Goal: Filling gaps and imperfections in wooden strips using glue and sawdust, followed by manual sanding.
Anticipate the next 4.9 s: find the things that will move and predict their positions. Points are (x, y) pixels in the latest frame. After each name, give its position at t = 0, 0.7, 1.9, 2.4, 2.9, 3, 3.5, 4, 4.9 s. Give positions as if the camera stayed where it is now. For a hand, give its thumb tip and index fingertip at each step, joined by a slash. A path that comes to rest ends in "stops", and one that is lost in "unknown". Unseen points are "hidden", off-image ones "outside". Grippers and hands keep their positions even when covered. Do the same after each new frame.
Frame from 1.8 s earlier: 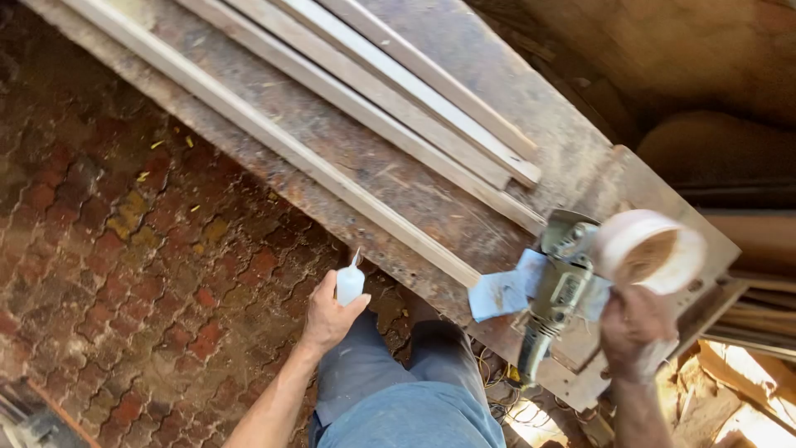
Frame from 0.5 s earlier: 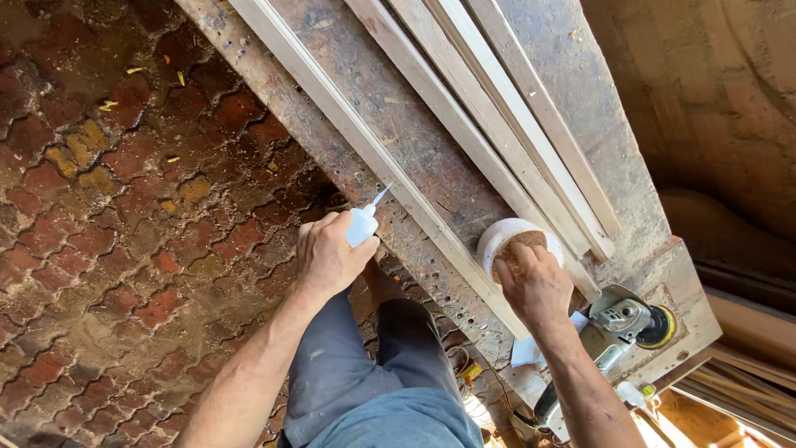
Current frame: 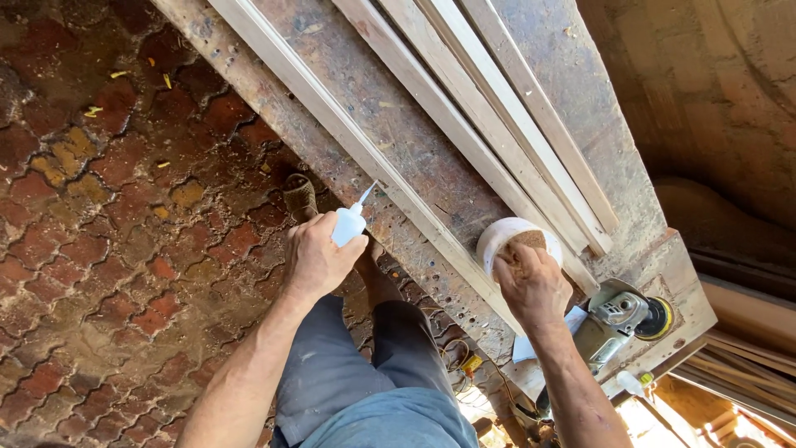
small glue bottle with nozzle: (348, 224) (363, 230) (372, 230) (350, 215) (338, 204) (336, 204) (321, 193) (309, 173) (304, 174)
left hand: (362, 238)/(344, 229) (377, 243)/(363, 228) (384, 244)/(366, 235) (365, 228)/(351, 221) (354, 218)/(342, 209) (352, 217)/(338, 211) (340, 210)/(329, 201) (332, 192)/(322, 183) (324, 198)/(315, 194)
right hand: (498, 261)/(511, 250) (497, 257)/(505, 249) (493, 258)/(496, 258) (495, 255)/(498, 254) (496, 251)/(499, 250) (492, 250)/(497, 248) (464, 251)/(466, 251) (424, 239)/(425, 239) (369, 137)/(375, 135)

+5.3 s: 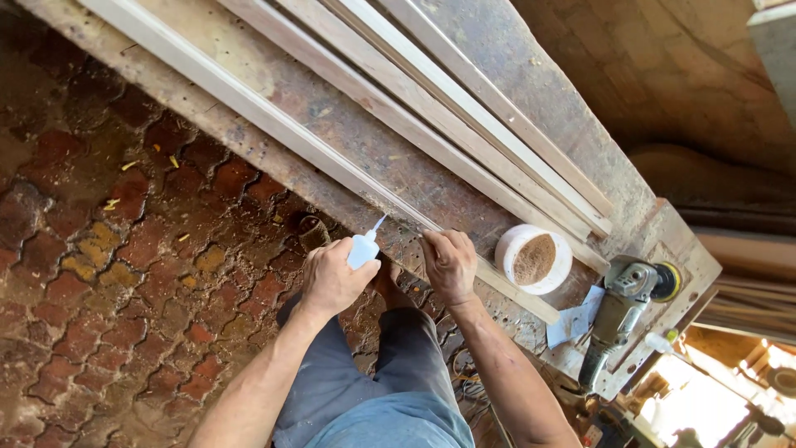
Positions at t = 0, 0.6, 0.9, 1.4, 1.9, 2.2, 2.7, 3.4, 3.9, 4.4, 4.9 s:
small glue bottle with nozzle: (362, 250) (397, 272) (402, 281) (485, 238) (477, 211) (493, 213) stops
folded light blue sandpaper: (566, 327) (566, 327) (566, 327) (551, 329) (546, 330) (546, 330) (542, 330) (404, 308) (402, 261) (434, 266) (417, 236)
long wooden strip: (330, 162) (330, 162) (330, 162) (330, 162) (330, 162) (330, 162) (330, 162) (304, 138) (304, 142) (318, 144) (322, 140)
angle grinder with yellow pad: (618, 311) (618, 311) (618, 311) (618, 311) (614, 317) (630, 318) (644, 331) stops
left hand: (375, 260)/(361, 254) (401, 281)/(388, 271) (403, 290)/(391, 273) (457, 232)/(448, 211) (429, 210)/(425, 192) (411, 230)/(407, 214) (427, 347)/(415, 335) (398, 326)/(404, 310) (397, 261)/(392, 265) (420, 274)/(430, 262) (432, 241)/(440, 222)
right hand: (420, 237)/(426, 235) (438, 276)/(454, 257) (452, 327)/(456, 321) (531, 332)/(550, 338) (557, 325)/(598, 321) (576, 324)/(614, 313) (537, 337)/(545, 336) (515, 326)/(543, 303) (513, 323)/(524, 304) stops

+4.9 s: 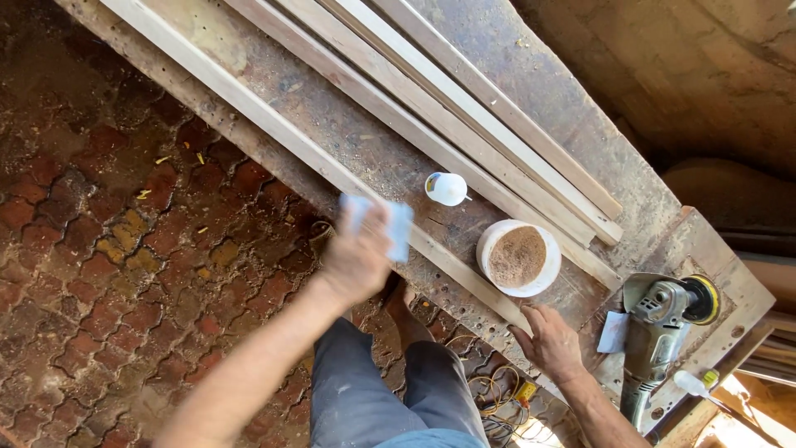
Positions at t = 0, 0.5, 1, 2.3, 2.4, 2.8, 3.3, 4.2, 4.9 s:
small glue bottle with nozzle: (446, 189) (446, 189) (446, 189) (446, 189) (446, 189) (446, 189) (446, 189) (408, 306) (418, 309)
folded light blue sandpaper: (377, 227) (422, 265) (433, 274) (473, 309) (440, 283) (342, 157) (380, 137) stops
long wooden strip: (321, 162) (318, 173) (319, 173) (320, 168) (315, 163) (329, 186) (316, 173) (306, 168) (311, 167)
left hand: (395, 232)/(402, 213) (397, 247)/(391, 237) (426, 275)/(426, 248) (480, 331)/(503, 310) (449, 301)/(469, 277) (347, 154)/(352, 159) (465, 213)/(447, 180) (413, 307)/(395, 303) (425, 309)/(407, 302)

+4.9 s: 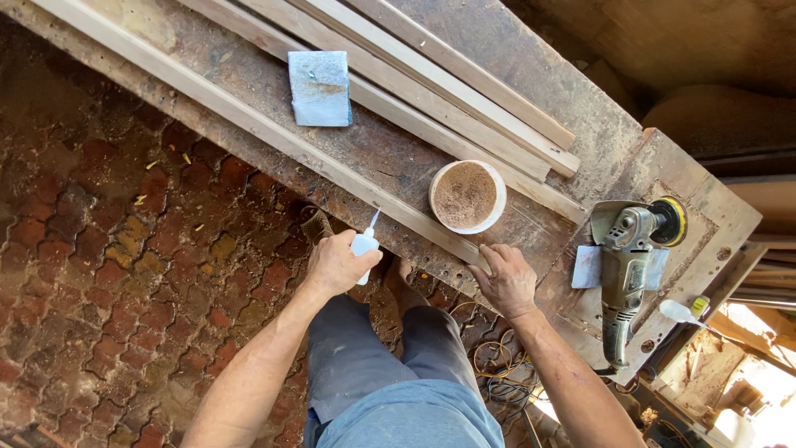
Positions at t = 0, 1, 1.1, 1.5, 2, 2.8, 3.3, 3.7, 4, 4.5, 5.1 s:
small glue bottle with nozzle: (363, 250) (302, 216) (287, 210) (248, 187) (257, 193) (284, 203) (272, 202) (301, 222) (381, 268) (455, 285) (360, 293)
long wooden strip: (267, 133) (251, 125) (247, 123) (252, 127) (252, 127) (257, 129) (265, 133) (267, 134) (319, 174) (318, 167) (240, 113)
left hand: (377, 254)/(363, 250) (319, 217)/(305, 220) (305, 210)/(290, 214) (267, 184)/(255, 191) (277, 193)/(265, 199) (301, 204)/(288, 209) (291, 202)/(280, 205) (318, 222)/(306, 225) (395, 279)/(376, 270) (462, 298)/(447, 289) (373, 299)/(358, 297)
right hand: (470, 269)/(482, 247) (472, 267)/(483, 245) (471, 266)/(482, 244) (470, 265)/(482, 244) (469, 264)/(480, 243) (460, 261)/(472, 240) (463, 263)/(475, 242) (467, 269)/(479, 248) (506, 285)/(518, 260) (504, 278)/(519, 254) (499, 262)/(509, 259)

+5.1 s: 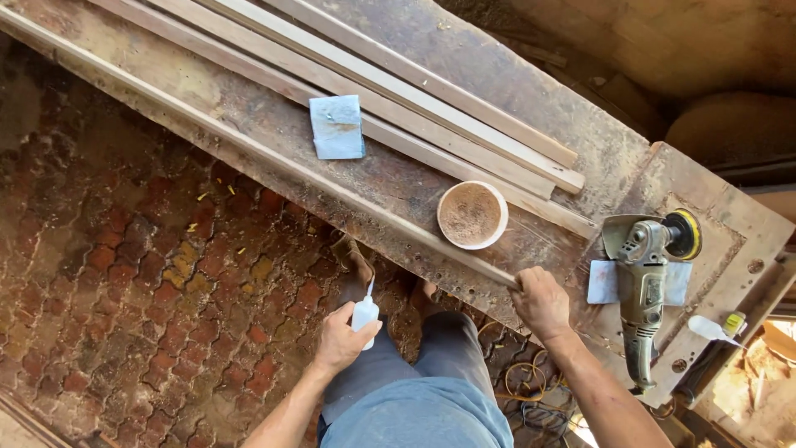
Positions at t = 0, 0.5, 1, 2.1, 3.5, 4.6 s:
small glue bottle with nozzle: (364, 317) (379, 316) (384, 299) (114, 262) (58, 78) (21, 77)
long wooden strip: (261, 152) (306, 188) (269, 178) (100, 48) (100, 64) (81, 42)
left hand: (378, 323)/(364, 320) (392, 324)/(377, 320) (399, 310)/(384, 299) (120, 264)/(125, 266) (48, 88)/(50, 82) (27, 82)/(28, 79)
right hand: (508, 289)/(519, 286) (512, 316)/(519, 299) (494, 327)/(503, 312) (277, 155)/(292, 135) (213, 142)/(226, 109) (214, 121)/(233, 112)

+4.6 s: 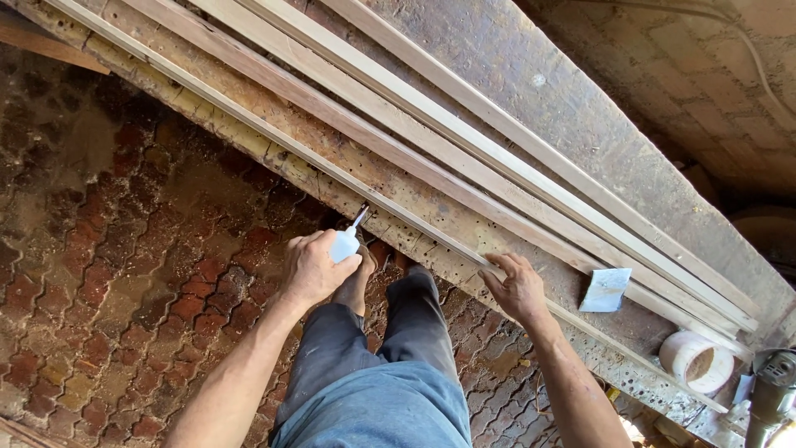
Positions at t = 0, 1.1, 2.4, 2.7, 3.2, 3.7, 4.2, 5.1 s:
small glue bottle with nozzle: (343, 245) (329, 233) (311, 183) (323, 167) (300, 238) (306, 225) (301, 199) (298, 201)
long wooden strip: (367, 193) (364, 228) stops
left hand: (359, 256)/(342, 243) (344, 250)/(325, 233) (333, 188)/(318, 179) (346, 172)/(322, 159) (308, 245)/(297, 240) (300, 231)/(302, 224) (318, 208)/(308, 198) (314, 206)/(306, 191)
right hand: (482, 275)/(487, 260) (498, 356)/(506, 345) (553, 278)/(553, 277) (407, 232)/(409, 236) (391, 221)/(397, 230) (385, 223)/(390, 225) (367, 225)/(372, 227) (364, 229)/(367, 229)

